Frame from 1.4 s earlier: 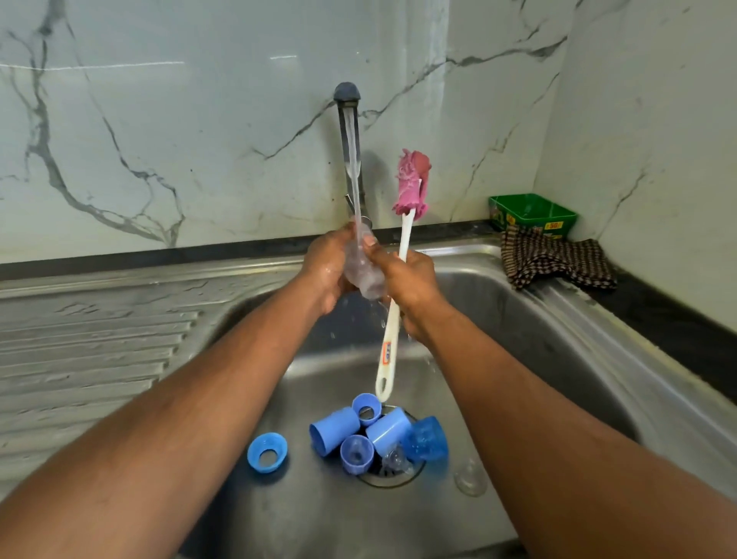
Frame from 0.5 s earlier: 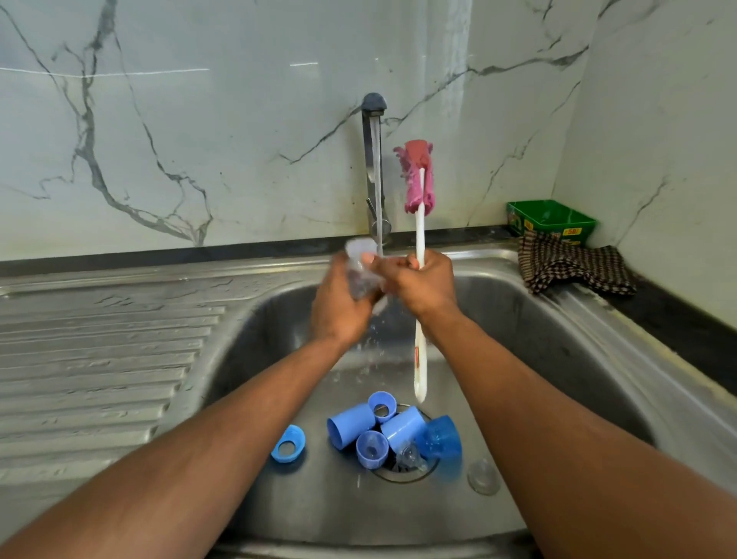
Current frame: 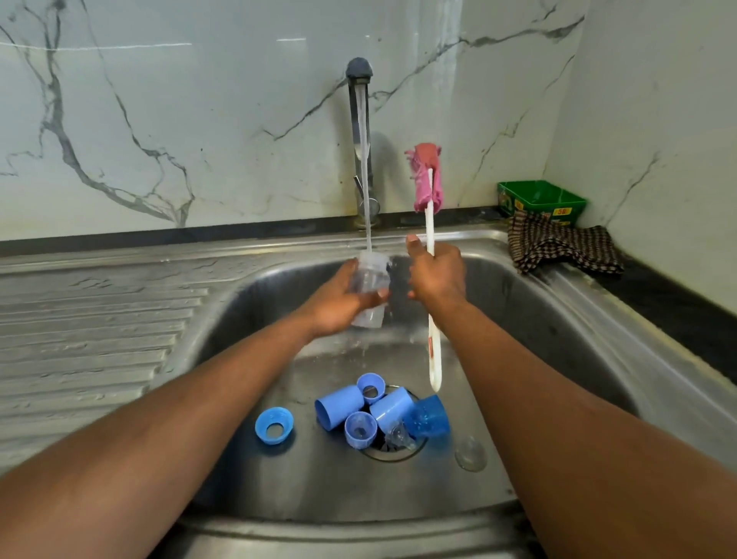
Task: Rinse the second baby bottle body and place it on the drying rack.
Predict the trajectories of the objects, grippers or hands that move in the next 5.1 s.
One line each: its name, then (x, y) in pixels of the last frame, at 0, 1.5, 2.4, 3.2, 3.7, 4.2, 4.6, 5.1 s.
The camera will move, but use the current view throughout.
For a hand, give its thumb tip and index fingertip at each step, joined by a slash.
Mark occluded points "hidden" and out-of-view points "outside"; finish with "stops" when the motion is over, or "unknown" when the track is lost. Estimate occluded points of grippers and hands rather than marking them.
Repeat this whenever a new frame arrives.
clear baby bottle body: (370, 290) (377, 284) (382, 279) (153, 221) (257, 288) outside outside outside
white bottle brush with pink sponge head: (427, 182) (412, 221) (401, 200) (323, 271) (324, 288) outside outside (21, 388)
left hand: (398, 303)/(376, 272) (363, 297)/(377, 274) (362, 284)/(396, 216) (231, 225)/(171, 202) (304, 321)/(261, 268) outside outside outside
right hand: (411, 228)/(412, 254) (366, 296)/(383, 285) (372, 246)/(385, 270) (370, 305)/(395, 319) (365, 314)/(381, 337) (102, 396)/(140, 408) outside/(21, 451) (137, 391)/(155, 389)

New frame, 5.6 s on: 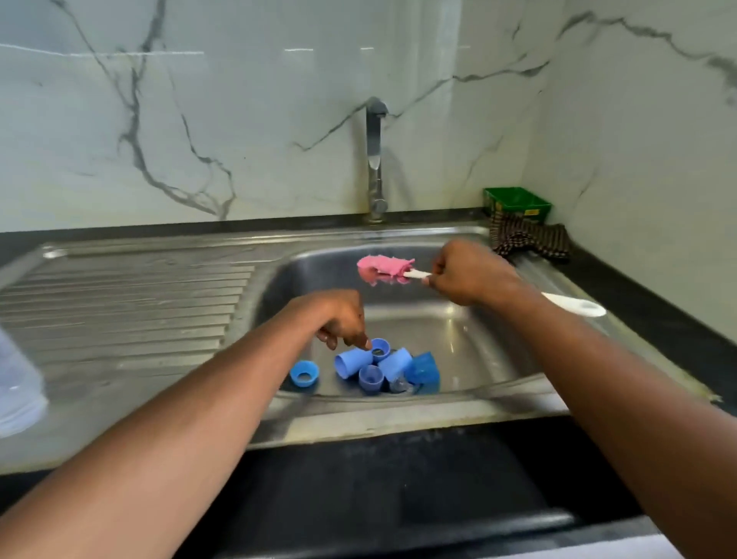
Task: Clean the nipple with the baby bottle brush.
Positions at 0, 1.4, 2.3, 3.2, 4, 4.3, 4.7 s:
white bottle brush with pink sponge head: (386, 270) (411, 280) (426, 235) (428, 240) (428, 241) (425, 228) (400, 196)
clear bottle nipple: hidden (455, 347) hidden hidden hidden hidden (380, 223)
left hand: (373, 344)/(355, 341) (449, 342)/(457, 348) (397, 185)/(369, 208) (376, 182)/(368, 198) (375, 185)/(370, 203) (380, 216)/(385, 226) (365, 206)/(384, 222)
right hand: (421, 280)/(436, 282) (447, 283)/(446, 280) (449, 256)/(448, 249) (451, 261)/(449, 251) (453, 263)/(451, 254) (448, 252)/(445, 243) (419, 215)/(417, 208)

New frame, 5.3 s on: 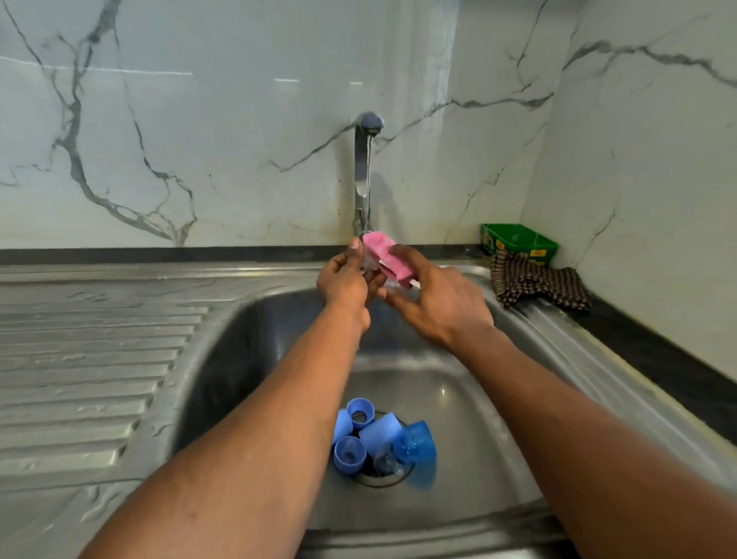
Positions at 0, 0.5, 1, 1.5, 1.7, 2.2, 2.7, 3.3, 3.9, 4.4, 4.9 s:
white bottle brush with pink sponge head: (388, 257) (376, 245) (393, 253) (378, 252) (383, 249) (393, 263) (394, 259) (369, 251) (385, 245) (382, 267) (390, 263)
clear bottle nipple: (368, 264) (372, 264) (376, 264) (362, 264) (358, 255) (363, 248) (373, 249) (349, 252) (355, 255) (346, 256) (358, 268)
left hand: (361, 241)/(366, 253) (362, 249)/(364, 259) (366, 253)/(370, 262) (356, 264)/(361, 266) (351, 254)/(357, 256) (354, 245)/(359, 244) (362, 242)/(368, 252) (350, 256)/(358, 255) (348, 257)/(358, 256) (334, 261)/(353, 260) (345, 238)/(368, 258)
right hand: (383, 283)/(389, 244) (387, 256)/(378, 221) (397, 254)/(396, 231) (387, 265)/(383, 233) (388, 257)/(375, 256) (395, 256)/(382, 266) (393, 249)/(388, 269) (372, 254)/(369, 224) (391, 250)/(389, 223) (392, 262)/(377, 263) (395, 251)/(380, 268)

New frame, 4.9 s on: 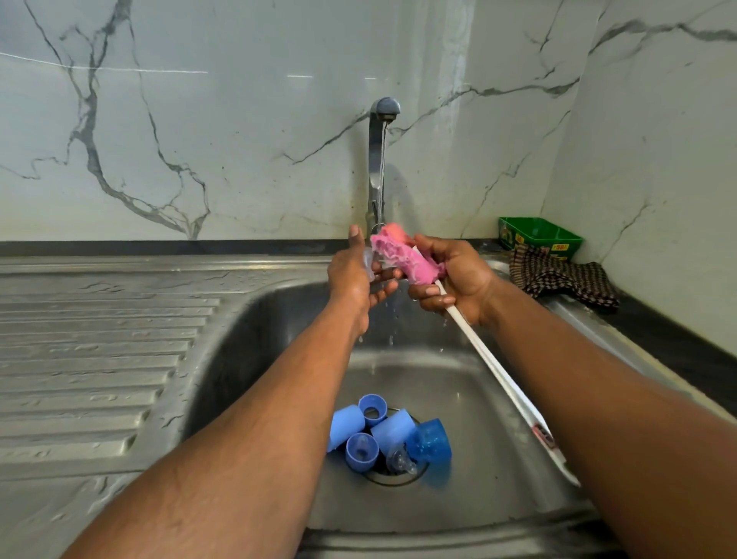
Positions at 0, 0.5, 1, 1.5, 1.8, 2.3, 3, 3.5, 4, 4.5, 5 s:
white bottle brush with pink sponge head: (405, 256) (397, 240) (390, 244) (377, 254) (386, 249) (388, 248) (400, 234) (393, 240) (410, 250) (405, 231) (391, 231)
clear bottle nipple: (372, 260) (387, 257) (387, 265) (360, 264) (373, 257) (376, 261) (383, 265) (376, 249) (383, 253) (388, 258) (362, 244)
left hand: (359, 229)/(382, 251) (409, 261)/(378, 252) (398, 279)/(379, 268) (363, 273)/(348, 260) (380, 268)/(360, 259) (382, 266)/(362, 259) (385, 272)/(375, 258) (376, 257)/(375, 228) (376, 244)/(382, 250) (379, 244)/(394, 259) (358, 240)/(369, 242)
right hand: (411, 243)/(395, 261) (406, 248)/(394, 229) (398, 254)/(389, 233) (385, 253)/(377, 249) (384, 248)/(381, 241) (387, 252)/(385, 250) (399, 234)/(393, 233) (388, 242)/(385, 230) (420, 249)/(411, 252) (412, 232)/(401, 226) (395, 234)/(385, 220)

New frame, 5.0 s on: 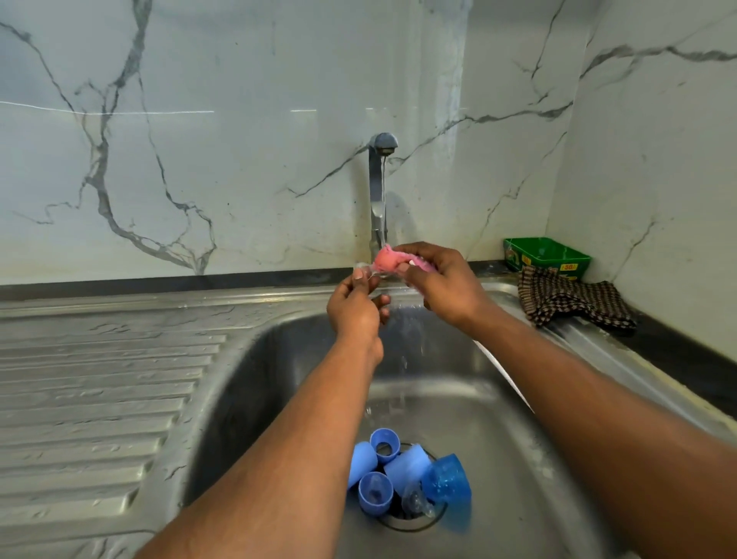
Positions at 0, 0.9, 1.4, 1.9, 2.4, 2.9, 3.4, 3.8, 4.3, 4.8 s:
white bottle brush with pink sponge head: (395, 260) (385, 268) (166, 398) (113, 461) (164, 420) (358, 398) (402, 386) (408, 392) (403, 373) (412, 318)
clear bottle nipple: (366, 274) (367, 289) (92, 432) outside (46, 445) (50, 436) stops
clear bottle nipple: (417, 501) (417, 501) (417, 501) (417, 501) (417, 501) (417, 501) (417, 501) (410, 473) (403, 442) (368, 329)
left hand: (363, 271)/(373, 271) (375, 292)/(382, 284) (112, 457)/(125, 410) (4, 431)/(39, 401) (50, 439)/(65, 406) (291, 444)/(285, 404) (415, 494)/(422, 485) (420, 518)/(428, 496) (403, 440)/(401, 433) (361, 327)/(368, 320)
right hand: (400, 263)/(389, 250) (386, 272)/(374, 246) (142, 397)/(151, 369) (89, 472)/(101, 434) (131, 425)/(153, 400) (354, 419)/(357, 395) (406, 398)/(402, 385) (413, 408)/(410, 389) (407, 384)/(410, 369) (418, 319)/(411, 301)

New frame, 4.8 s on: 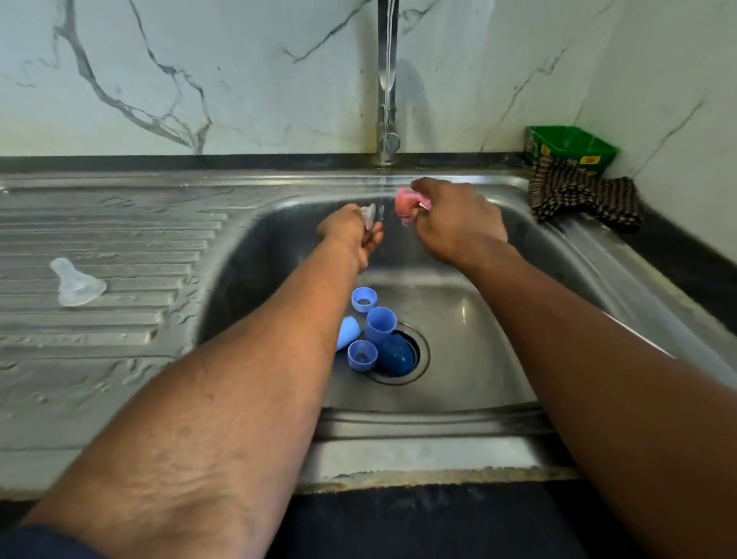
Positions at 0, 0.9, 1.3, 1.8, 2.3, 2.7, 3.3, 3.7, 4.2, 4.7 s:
white bottle brush with pink sponge head: (410, 204) (388, 199) (393, 167) (395, 177) (402, 176) (401, 172) (384, 162) (401, 168) (393, 170) (403, 166)
clear bottle nipple: (367, 216) (359, 188) (371, 174) (367, 182) (370, 177) (367, 174) (362, 159) (371, 164) stops
left hand: (360, 213)/(367, 206) (362, 192)/(373, 191) (372, 167)/(368, 180) (366, 171)/(356, 181) (372, 171)/(363, 181) (367, 164)/(364, 176) (358, 156)/(359, 170) (372, 161)/(371, 174) (370, 166)/(368, 177) (369, 167)/(367, 181)
right hand: (415, 205)/(411, 187) (381, 195)/(381, 203) (374, 175)/(383, 175) (362, 169)/(383, 179) (373, 174)/(389, 180) (372, 167)/(386, 172) (357, 164)/(378, 137) (375, 164)/(381, 164) (371, 165)/(374, 162) (370, 165)/(392, 158)

